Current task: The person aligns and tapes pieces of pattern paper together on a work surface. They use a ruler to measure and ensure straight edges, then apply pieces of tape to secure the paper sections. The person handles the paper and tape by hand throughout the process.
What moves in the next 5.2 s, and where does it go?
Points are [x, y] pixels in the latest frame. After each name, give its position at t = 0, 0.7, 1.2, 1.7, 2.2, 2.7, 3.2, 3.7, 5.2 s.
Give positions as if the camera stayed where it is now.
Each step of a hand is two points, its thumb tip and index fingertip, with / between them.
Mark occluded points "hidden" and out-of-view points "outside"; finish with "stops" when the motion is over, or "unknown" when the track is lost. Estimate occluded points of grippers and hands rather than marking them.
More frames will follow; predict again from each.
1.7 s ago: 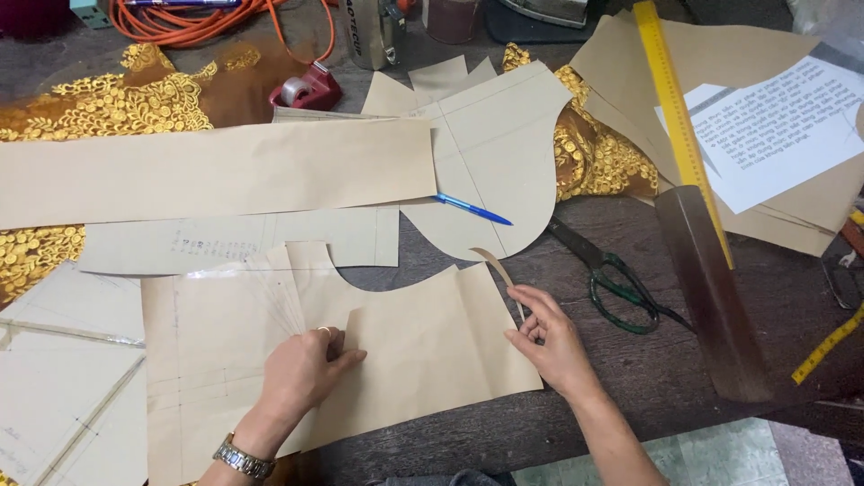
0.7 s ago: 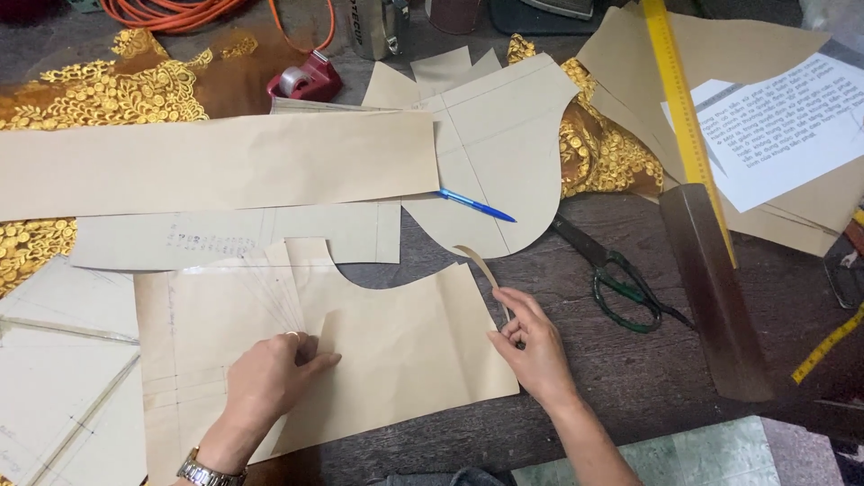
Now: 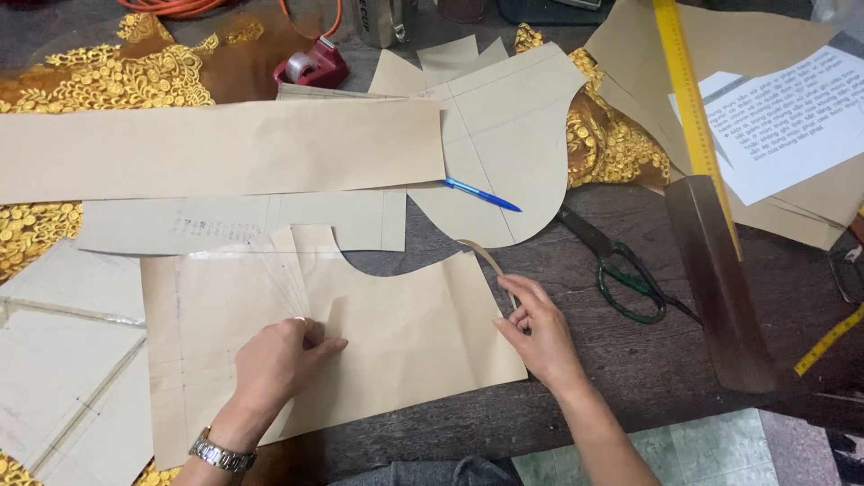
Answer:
narrow tapered paper strip: [497, 270] [498, 274] [497, 274] [494, 268] [454, 231] [440, 246] [450, 244] [445, 250] [450, 261]
tan bodice pattern paper with dart lines: [348, 340] [349, 340] [338, 340] [332, 330] stops
left hand: [341, 342]/[313, 360] [337, 351]/[319, 358] [341, 346]/[362, 314] [416, 340]/[429, 304] [436, 328]/[466, 289] [445, 328]/[472, 287] [435, 325]/[472, 288] [433, 331]/[458, 292] [435, 335]/[446, 296]
right hand: [498, 319]/[499, 277] [500, 323]/[500, 283] [500, 323]/[499, 282] [495, 313]/[494, 275] [482, 246]/[481, 239] [456, 238]/[457, 239] [469, 253]/[478, 254] [465, 260]/[470, 262] [469, 264]/[476, 267]

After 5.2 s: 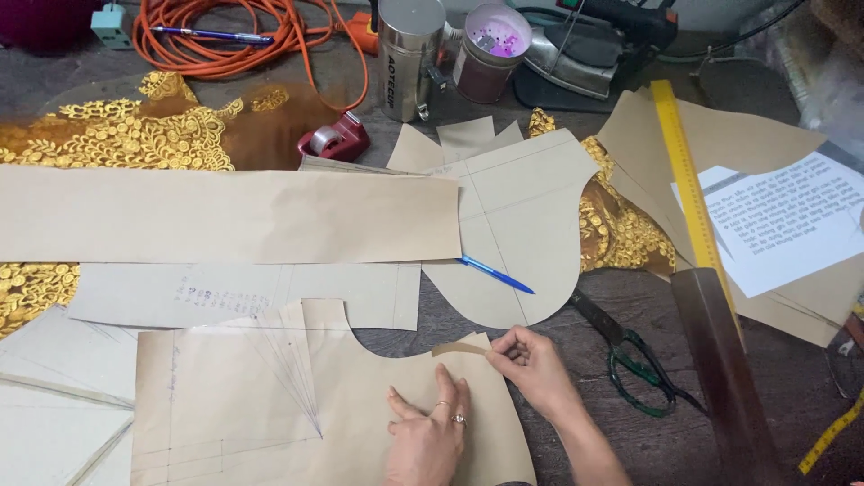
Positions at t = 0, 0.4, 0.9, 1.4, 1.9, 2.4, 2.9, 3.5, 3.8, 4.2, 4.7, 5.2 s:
narrow tapered paper strip: [468, 348] [479, 348] [516, 361] [516, 358] [514, 358] [535, 341] [500, 353] [501, 379] [506, 404] [511, 365] [507, 351] [506, 349]
tan bodice pattern paper with dart lines: [337, 412] [337, 412] [362, 420] [364, 422] [374, 420] [381, 423] [356, 406] stops
left hand: [445, 421]/[459, 379] [412, 416]/[423, 376] [371, 397]/[363, 370] [385, 415]/[383, 393] [380, 404]/[388, 393] [385, 408]/[391, 387] [484, 391]/[485, 383] [499, 380]/[496, 407] [504, 401]/[494, 427] [491, 370]/[480, 384] [479, 354]/[465, 369] [479, 356]/[464, 367]
right hand: [488, 353]/[495, 357] [501, 358]/[510, 361] [537, 374]/[545, 378] [536, 374]/[543, 377] [533, 368]/[544, 375] [552, 361]/[559, 357] [516, 374]/[524, 367] [546, 367]/[532, 335] [534, 392]/[529, 394] [530, 364]/[523, 386] [526, 345]/[528, 360] [523, 347]/[530, 356]

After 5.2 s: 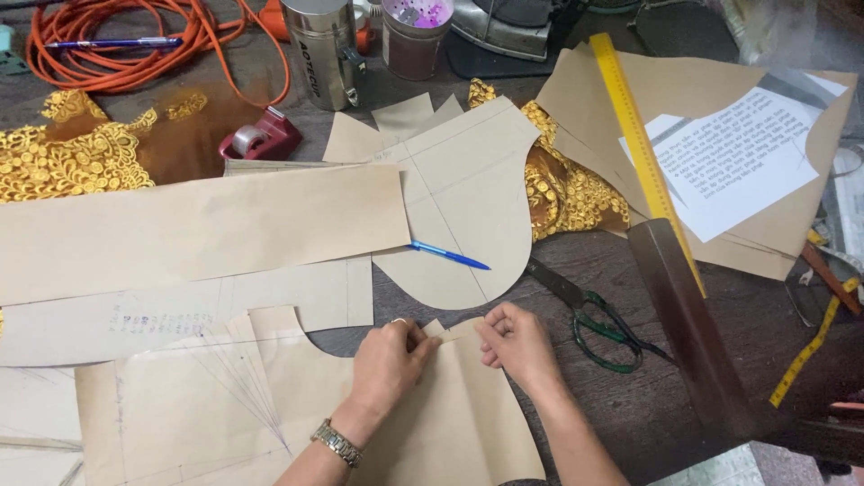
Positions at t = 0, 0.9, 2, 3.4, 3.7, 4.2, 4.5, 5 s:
narrow tapered paper strip: [460, 329] [457, 337] [468, 336] [513, 468] [525, 411] [528, 405] [534, 401] [534, 401]
tan bodice pattern paper with dart lines: [305, 409] [305, 409] [317, 412] [348, 410] [350, 420] stops
left hand: [434, 340]/[420, 354] [447, 355]/[435, 345] [428, 384]/[423, 354] [501, 386]/[511, 385] [525, 413]/[509, 398] [514, 413]/[536, 389] [519, 411]/[535, 390] [525, 412]/[540, 392]
right hand: [478, 324]/[486, 333] [476, 333]/[484, 341] [495, 337]/[500, 341] [566, 448]/[561, 441] [559, 408]/[552, 402] [563, 399]/[553, 393] [600, 337]/[597, 324] [682, 242]/[681, 231]

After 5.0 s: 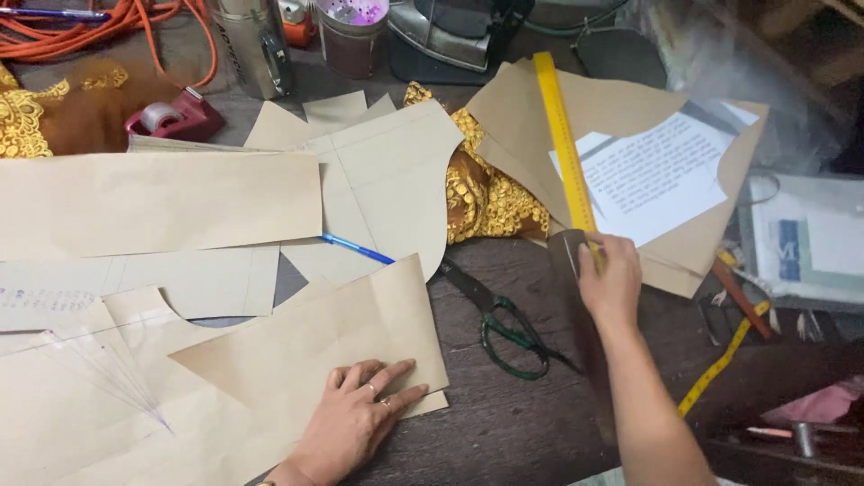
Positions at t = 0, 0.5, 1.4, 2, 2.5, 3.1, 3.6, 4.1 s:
long yellow ruler: [570, 169] [566, 171] [348, 180] [223, 374] [220, 382] stops
left hand: [405, 409]/[424, 389] [401, 407]/[426, 385] [400, 408]/[424, 389] [402, 409]/[422, 389] [404, 414]/[417, 390] [419, 455]/[422, 413] stops
right hand: [585, 249]/[586, 238] [568, 223]/[591, 221] [483, 266]/[480, 263] [410, 344]/[410, 347] [436, 398]/[450, 410] [440, 393]/[453, 408] [444, 398]/[452, 382] [447, 399]/[441, 378]

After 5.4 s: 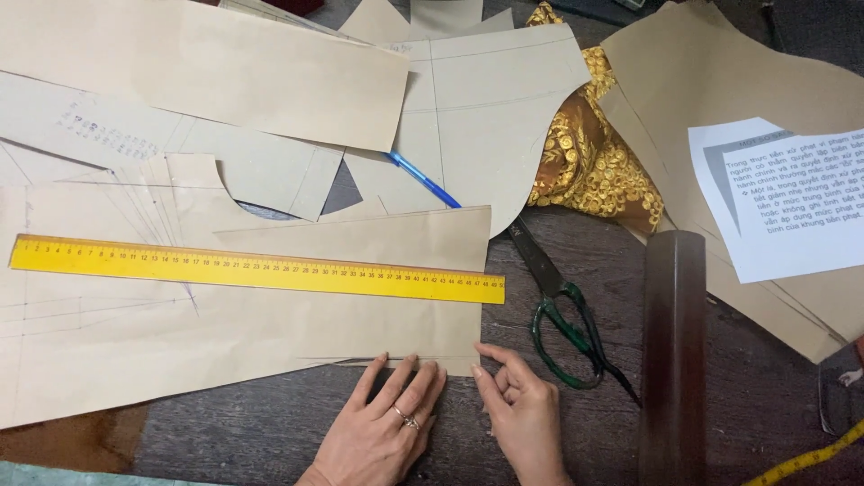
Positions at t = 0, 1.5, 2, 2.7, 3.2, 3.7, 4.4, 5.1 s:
right hand: [477, 371]/[475, 348] outside outside outside outside outside outside outside

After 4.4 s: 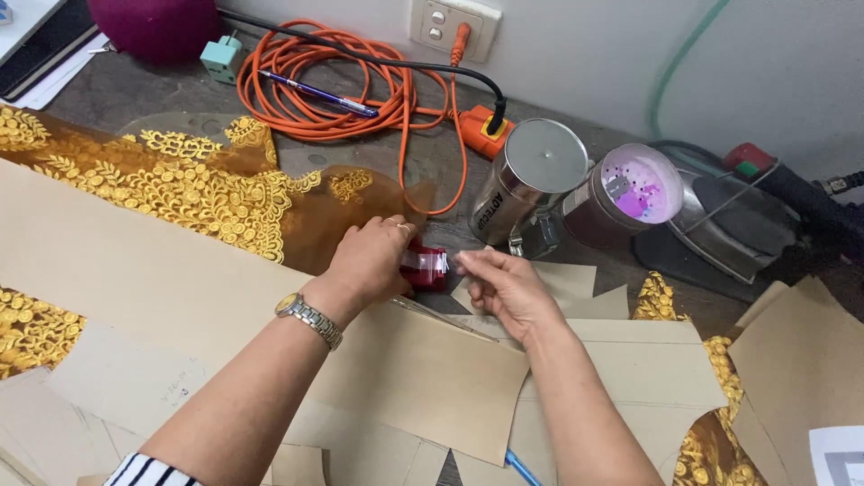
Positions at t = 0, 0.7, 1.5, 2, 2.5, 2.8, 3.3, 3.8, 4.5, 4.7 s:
red tape dispenser: [419, 267] [417, 269] [406, 282] [406, 282] [406, 282] [406, 282] [406, 282] hidden hidden hidden
piece of clear tape: [452, 262] [470, 263] [483, 267] [474, 257] [510, 430] outside outside outside outside outside
left hand: [402, 292]/[410, 249] [405, 293]/[411, 249] [460, 252]/[457, 252] [445, 246]/[446, 246] [472, 439]/[475, 414] outside outside outside outside outside
right hand: [463, 254]/[460, 257] [489, 268]/[493, 262] [471, 276]/[478, 262] [477, 275]/[482, 263] [537, 435]/[539, 409] outside outside outside outside outside

